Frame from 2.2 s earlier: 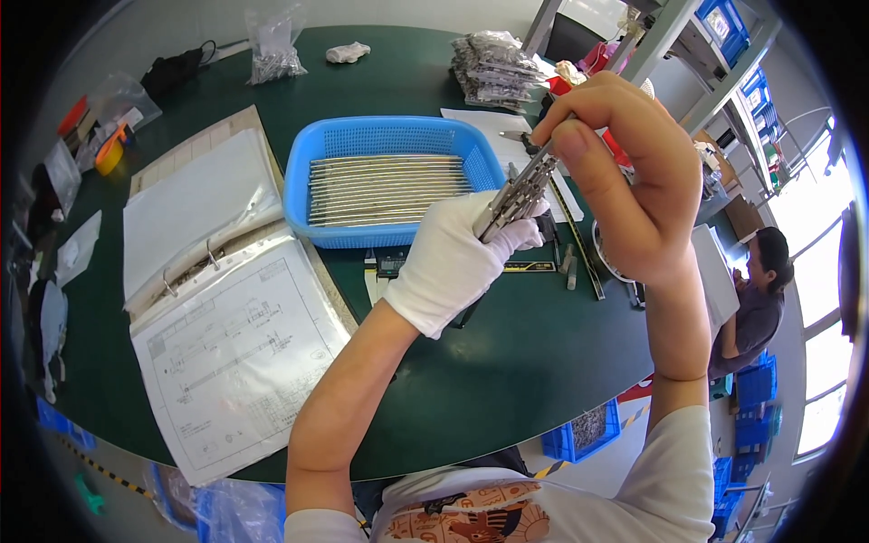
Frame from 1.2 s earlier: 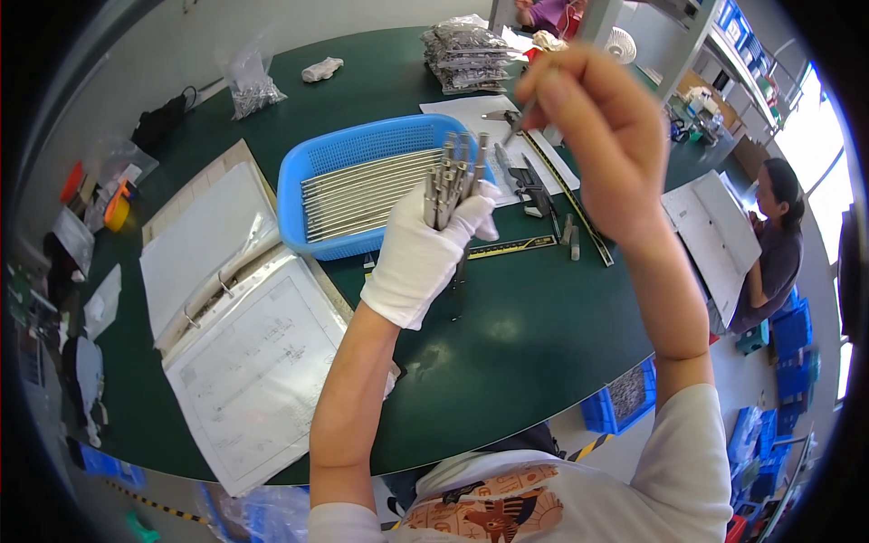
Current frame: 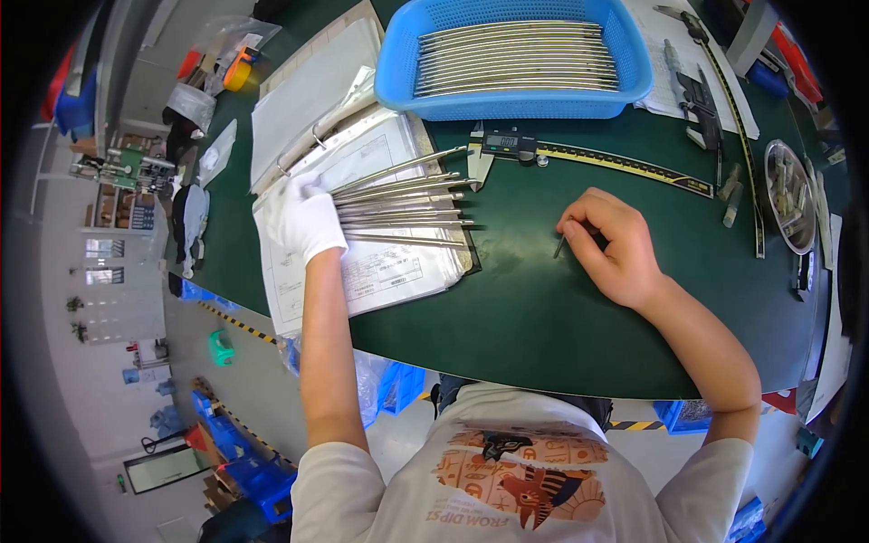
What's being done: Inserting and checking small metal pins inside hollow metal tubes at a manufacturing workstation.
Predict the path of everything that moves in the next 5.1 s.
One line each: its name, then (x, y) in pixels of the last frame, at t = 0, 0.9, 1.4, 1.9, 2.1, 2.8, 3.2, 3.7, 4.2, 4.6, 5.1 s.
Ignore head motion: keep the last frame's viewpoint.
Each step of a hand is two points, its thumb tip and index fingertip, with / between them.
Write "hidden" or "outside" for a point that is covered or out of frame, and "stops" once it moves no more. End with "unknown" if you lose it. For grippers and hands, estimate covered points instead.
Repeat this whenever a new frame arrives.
small metal gauge pin: (559, 246) (560, 249) (589, 204) (746, 149) (690, 91) (706, 77) (699, 62) outside outside outside outside
bundle of hollow metal tubes: (387, 208) (377, 206) (418, 202) (588, 157) (590, 155) (614, 152) (585, 136) (566, 98) (545, 92) (519, 72) (519, 72)
left hand: (311, 193)/(313, 181) (420, 188)/(409, 189) (243, 83)/(327, 124) (660, 167)/(619, 168) (676, 195)/(639, 176) (675, 197)/(662, 157) (649, 169)/(661, 135) (625, 124)/(638, 86) (599, 117)/(623, 74) (574, 90)/(604, 51) (578, 97)/(608, 55)
right hand: (568, 228)/(568, 228) (569, 235)/(568, 237) (595, 190)/(588, 197) (779, 132)/(758, 112) (730, 61)/(704, 44) (765, 60)/(716, 21) (749, 50)/(709, 13) outside outside outside outside

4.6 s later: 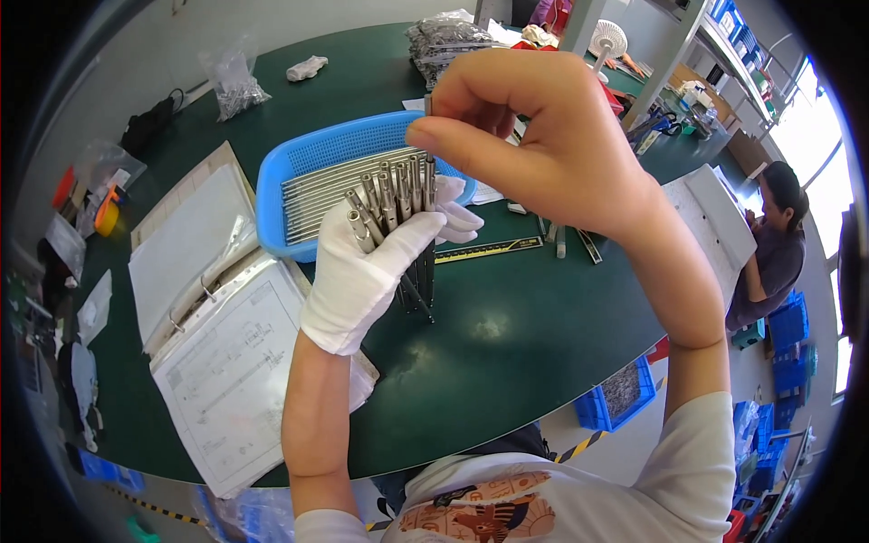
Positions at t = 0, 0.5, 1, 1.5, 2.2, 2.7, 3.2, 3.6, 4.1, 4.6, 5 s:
small metal gauge pin: (429, 133) (418, 131) (431, 135) (439, 142) (436, 145) (424, 150) (416, 156) (413, 152) (400, 153) (404, 172) (425, 183)
bundle of hollow metal tubes: (399, 210) (399, 210) (408, 213) (417, 212) (425, 214) (419, 216) (419, 217) (423, 216) (426, 215) (425, 219) (456, 240)
left hand: (438, 214)/(451, 182) (442, 218)/(454, 183) (447, 221)/(460, 185) (452, 225)/(465, 188) (458, 234)/(472, 194) (456, 234)/(469, 197) (456, 233)/(470, 197) (459, 233)/(474, 195) (459, 235)/(473, 205) (455, 231)/(465, 217) (479, 242)/(491, 209)
right hand: (430, 139)/(447, 127) (431, 88)/(430, 76) (431, 99)/(436, 91) (439, 120)/(447, 112) (432, 108)/(446, 106) (428, 107)/(442, 105) (418, 119)/(428, 114) (409, 111)/(420, 111) (396, 100)/(411, 99) (398, 143)/(404, 131) (451, 174)/(462, 170)

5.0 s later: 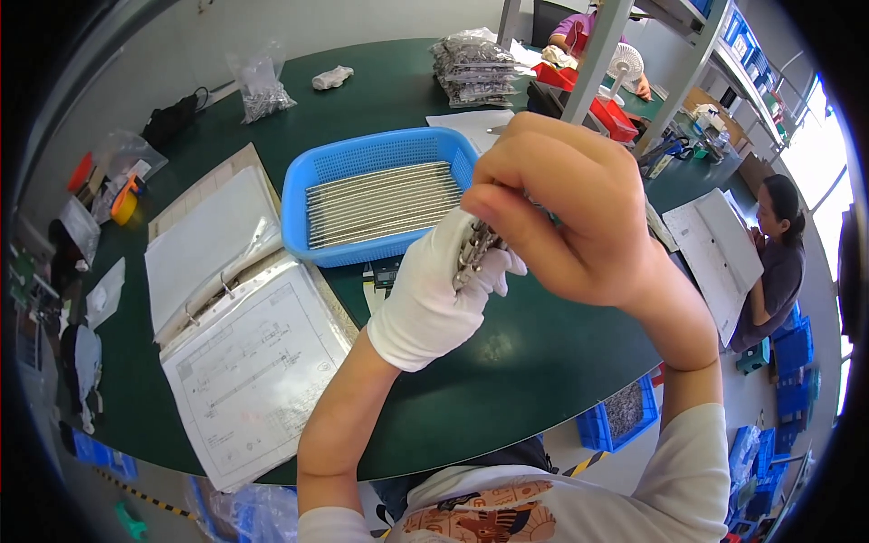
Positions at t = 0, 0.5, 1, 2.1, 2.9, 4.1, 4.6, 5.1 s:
small metal gauge pin: (456, 196) (482, 211) hidden hidden (592, 154) (598, 124) (578, 128) (576, 125)
bundle of hollow metal tubes: (477, 251) (477, 244) (457, 246) (438, 237) (443, 274) (419, 214) stops
bundle of hollow metal tubes: hidden hidden hidden hidden hidden (388, 181) (392, 185) (387, 199)
left hand: (497, 254)/(509, 224) (503, 254)/(509, 221) (495, 247)/(492, 223) (488, 247)/(486, 203) (410, 236)/(394, 252) (417, 222)/(392, 221) (390, 220)/(384, 168) (393, 223)/(385, 202)
right hand: (479, 189)/(489, 186) (485, 173)/(494, 171) (452, 186)/(466, 176) (445, 228)/(456, 207) (622, 124)/(598, 129) (622, 102)/(598, 110) (599, 105)/(579, 112) (596, 104)/(578, 112)

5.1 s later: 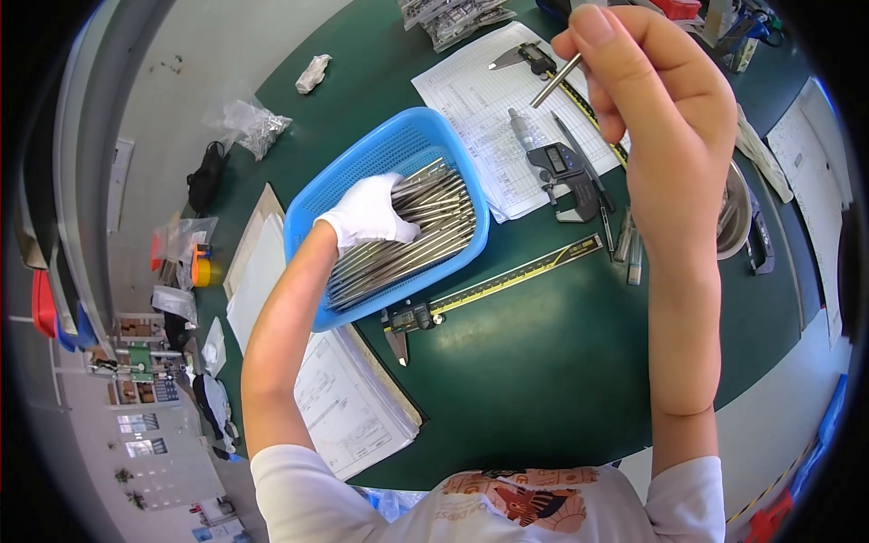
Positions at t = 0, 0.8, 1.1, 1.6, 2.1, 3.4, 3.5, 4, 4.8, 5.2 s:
small metal gauge pin: (557, 80) (516, 106) (497, 119) (416, 320) (364, 469) (297, 483) (301, 475) (327, 454) (303, 462) (309, 444)
bundle of hollow metal tubes: (394, 213) (334, 193) (243, 237) (316, 444) (378, 455) (334, 458) (330, 457) (332, 454) (337, 445) (343, 438)
left hand: (413, 233)/(405, 201) (375, 177)/(358, 178) (245, 160)/(236, 170) (387, 392)/(374, 404) (478, 447)/(451, 429) (424, 436)/(427, 414) (421, 436)/(423, 415) (421, 435)/(423, 413) (424, 434)/(433, 407) (433, 431)/(440, 402)

